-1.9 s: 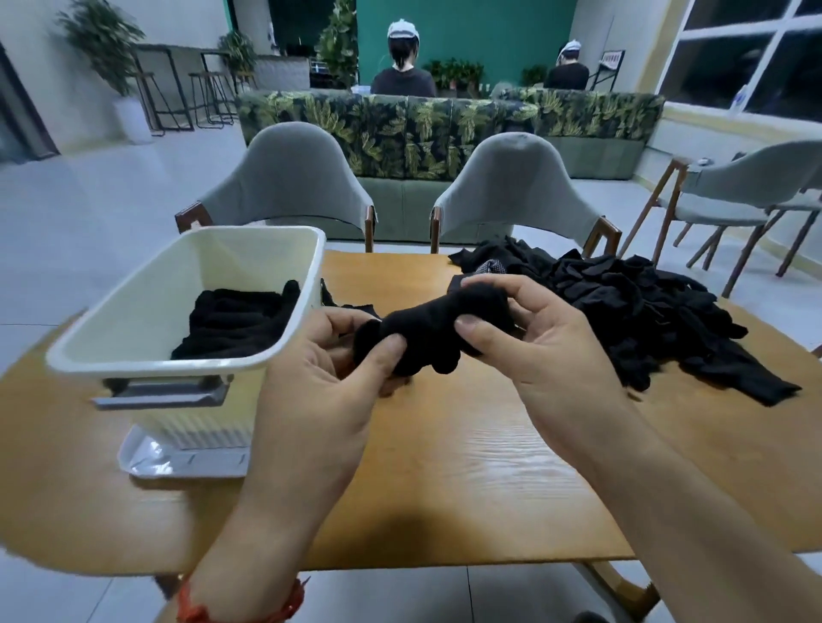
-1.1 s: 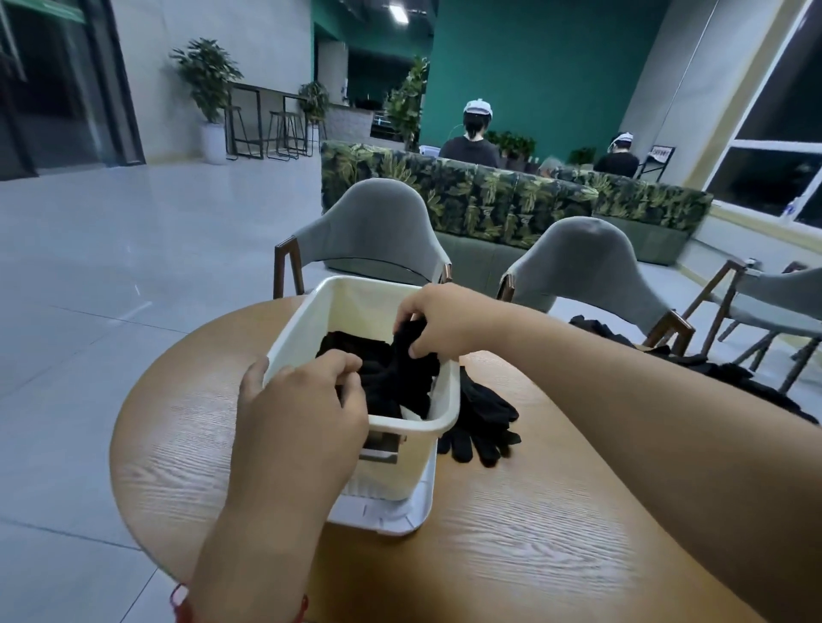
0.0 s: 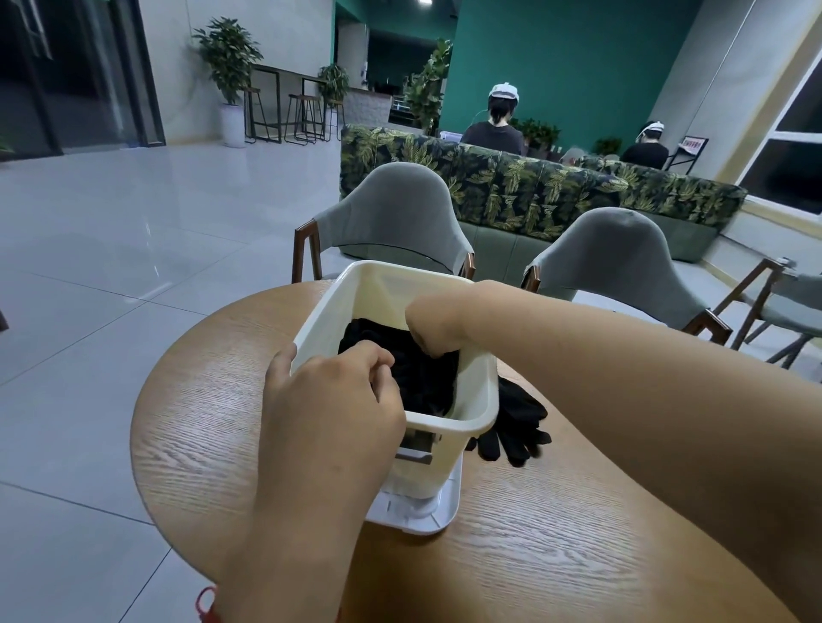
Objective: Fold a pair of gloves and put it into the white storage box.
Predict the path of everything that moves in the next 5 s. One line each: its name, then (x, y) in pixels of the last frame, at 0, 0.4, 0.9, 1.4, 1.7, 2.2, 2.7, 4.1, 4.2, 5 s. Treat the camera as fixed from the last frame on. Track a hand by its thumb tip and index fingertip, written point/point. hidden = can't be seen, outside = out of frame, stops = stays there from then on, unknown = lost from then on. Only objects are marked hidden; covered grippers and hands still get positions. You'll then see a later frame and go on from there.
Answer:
folded pair of black gloves: (434, 375) (453, 358) (453, 358) (453, 358) (453, 358) hidden hidden hidden hidden hidden
black knit glove: (514, 429) (514, 429) (535, 438) (554, 446) (599, 500) (622, 512) (591, 480) (603, 528) stops
black knit glove: (516, 410) (516, 410) (516, 410) (583, 425) (664, 467) (744, 473) (752, 477) (677, 498) (667, 492) (681, 515)
left hand: (379, 357)/(394, 354) (423, 362)/(436, 352) (627, 443)/(647, 427) (556, 474)/(542, 444) (583, 489)/(579, 492) (622, 514)/(592, 480) (579, 497)/(584, 499) (611, 524)/(608, 469) (608, 522)/(599, 472) (597, 519)/(578, 497)
right hand: (439, 341)/(446, 345) (490, 290)/(470, 303) (584, 439)/(560, 434) (576, 467)/(556, 445) (636, 474)/(648, 448) (699, 448)/(697, 449) (714, 450)/(713, 440) (623, 526)/(604, 472) (615, 513)/(592, 469) (641, 535)/(606, 516)

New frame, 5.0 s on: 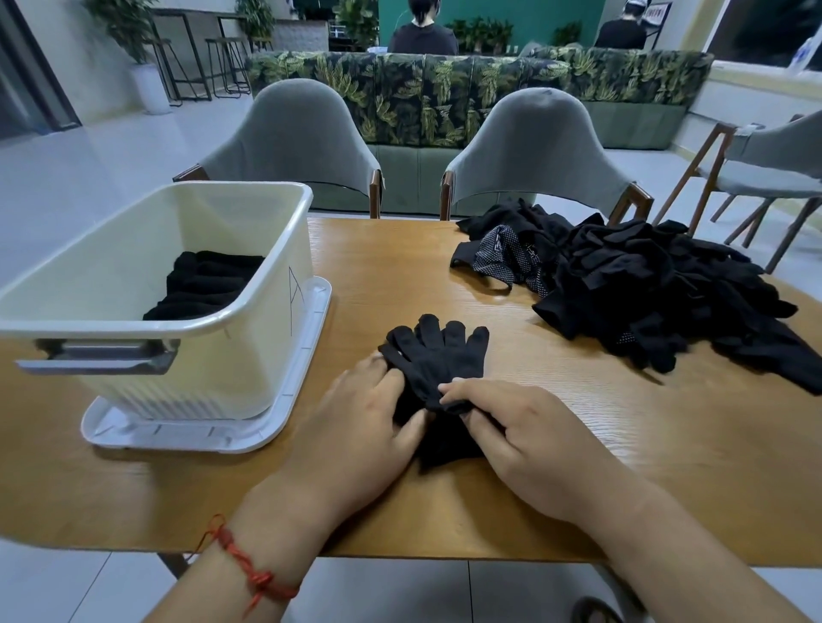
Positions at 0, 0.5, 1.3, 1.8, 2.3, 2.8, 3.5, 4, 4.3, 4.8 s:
black knit glove: (434, 414) (425, 407) (435, 405) (434, 404) (435, 399) (444, 393) (446, 413) (454, 415) (451, 412) (446, 413)
black knit glove: (439, 375) (437, 382) (439, 392) (437, 395) (436, 389) (444, 386) (446, 400) (455, 403) (453, 401) (446, 406)
left hand: (427, 404)/(420, 388) (398, 400)/(400, 370) (423, 398)/(428, 345) (382, 389)/(421, 364) (402, 434)/(443, 389) (432, 419)/(443, 393) (440, 405)/(428, 370) (449, 389)/(419, 379) (445, 385)/(420, 382) (423, 396)/(427, 383)
right hand: (472, 410)/(441, 399) (465, 422)/(432, 412) (443, 421)/(435, 360) (462, 406)/(442, 374) (457, 446)/(459, 439) (460, 443)/(452, 394) (467, 412)/(454, 408) (469, 400)/(484, 408) (470, 401)/(479, 386) (476, 396)/(443, 391)

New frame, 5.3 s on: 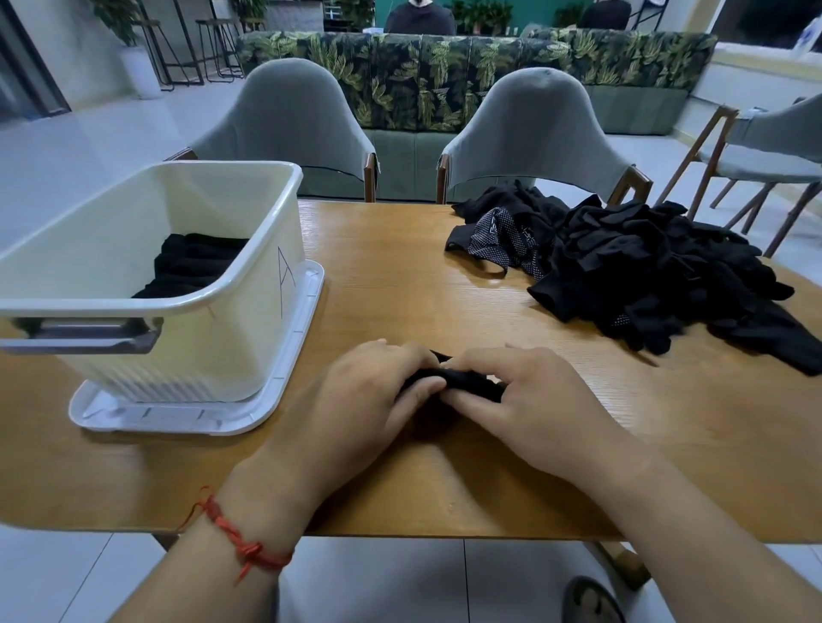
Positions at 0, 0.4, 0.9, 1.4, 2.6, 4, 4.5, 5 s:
black knit glove: (452, 383) (452, 387) (452, 387) (443, 374) (308, 271) (202, 282) (201, 292) (151, 255)
black knit glove: (456, 380) (452, 380) (452, 379) (443, 366) (311, 264) (202, 282) (201, 292) (151, 255)
left hand: (439, 375)/(437, 375) (430, 340)/(427, 333) (414, 342)/(447, 350) (415, 364)/(437, 348) (291, 334)/(317, 308) (38, 266)/(95, 252) (44, 268)/(106, 258) (99, 250)/(140, 224)
right hand: (445, 389)/(440, 384) (463, 383)/(460, 372) (466, 378)/(452, 352) (479, 385)/(458, 343) (392, 269)/(395, 228) (252, 307)/(239, 268) (256, 297)/(263, 296) (212, 185)/(236, 207)

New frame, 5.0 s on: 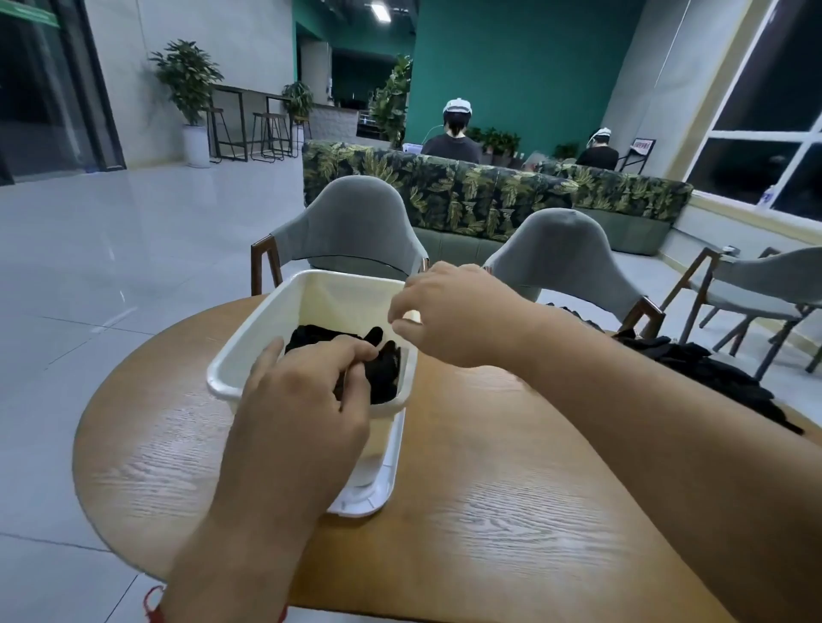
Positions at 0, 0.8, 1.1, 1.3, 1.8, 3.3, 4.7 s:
black knit glove: hidden hidden hidden hidden hidden (482, 411) (544, 491)
black knit glove: hidden hidden hidden hidden hidden (536, 457) (602, 506)
crumpled bunch of black gloves: hidden hidden hidden hidden (649, 350) (588, 399) (588, 399)
left hand: (350, 369)/(377, 352) (505, 468)/(523, 459) (510, 469)/(528, 465) (521, 470)/(534, 466) (518, 464)/(530, 459) (504, 467)/(502, 424) (533, 480)/(553, 472)
right hand: (394, 315)/(394, 327) (607, 433)/(612, 401) (652, 395)/(670, 342) (629, 371)/(650, 330) (643, 334)/(639, 330) (536, 459)/(553, 479) (575, 455)/(566, 454)

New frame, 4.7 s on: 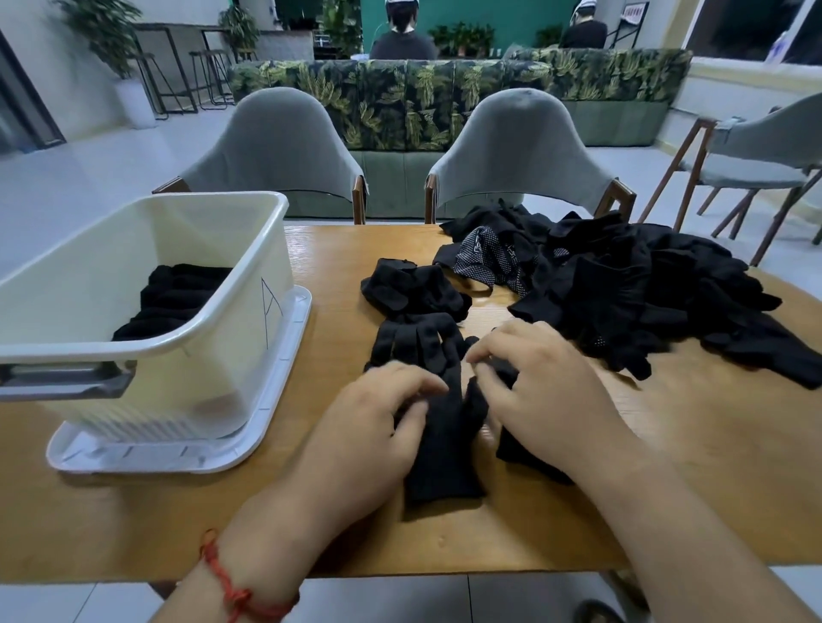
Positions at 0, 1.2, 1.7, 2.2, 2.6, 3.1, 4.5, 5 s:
black knit glove: (434, 411) (457, 412) (437, 406) (436, 428) (428, 441) (416, 436) (420, 429) (412, 425)
black knit glove: (511, 417) (538, 377) (522, 346) (413, 359) (407, 377) (413, 389) (419, 413) (414, 412)
left hand: (421, 401)/(446, 387) (479, 428)/(482, 372) (455, 417)/(456, 363) (438, 420)/(437, 385) (398, 426)/(413, 393) (406, 417)/(398, 391) (393, 398)/(377, 341) (386, 437)/(402, 411)
right hand: (480, 365)/(470, 365) (515, 456)/(523, 425) (533, 378)/(512, 370) (453, 382)/(425, 356) (450, 420)/(411, 386) (459, 426)/(434, 402) (425, 405)/(418, 343) (428, 493)/(426, 466)

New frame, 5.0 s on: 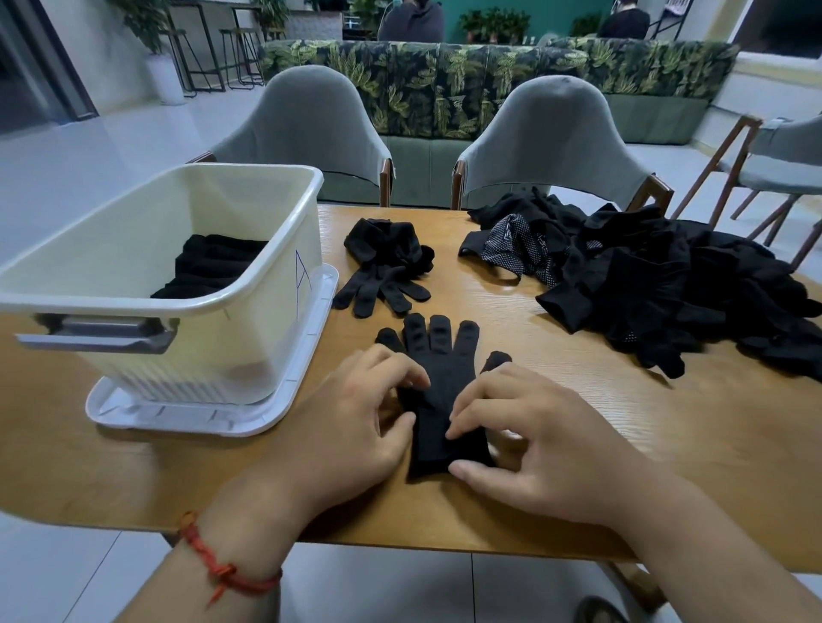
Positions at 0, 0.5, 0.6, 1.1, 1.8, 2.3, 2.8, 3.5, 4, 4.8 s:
black knit glove: (439, 405) (442, 407) (442, 407) (434, 390) (440, 394) (430, 392) (436, 395) (449, 402) (450, 385) (434, 377)
black knit glove: (442, 392) (442, 394) (442, 394) (434, 381) (440, 385) (430, 384) (439, 391) (450, 394) (451, 377) (435, 371)
left hand: (412, 415)/(429, 390) (415, 427)/(451, 384) (416, 427)/(452, 387) (431, 418)/(450, 396) (428, 380)/(410, 331) (400, 372)/(411, 352) (420, 392)/(430, 380) (430, 374)/(444, 355) (419, 371)/(437, 346) (399, 365)/(425, 337)
right hand: (453, 472)/(452, 446) (464, 464)/(462, 450) (463, 473)/(462, 453) (461, 429)/(455, 391) (455, 378)/(467, 340) (459, 378)/(432, 368) (439, 412)/(428, 381) (471, 387)/(463, 376) (479, 374)/(465, 346) (491, 388)/(490, 385)

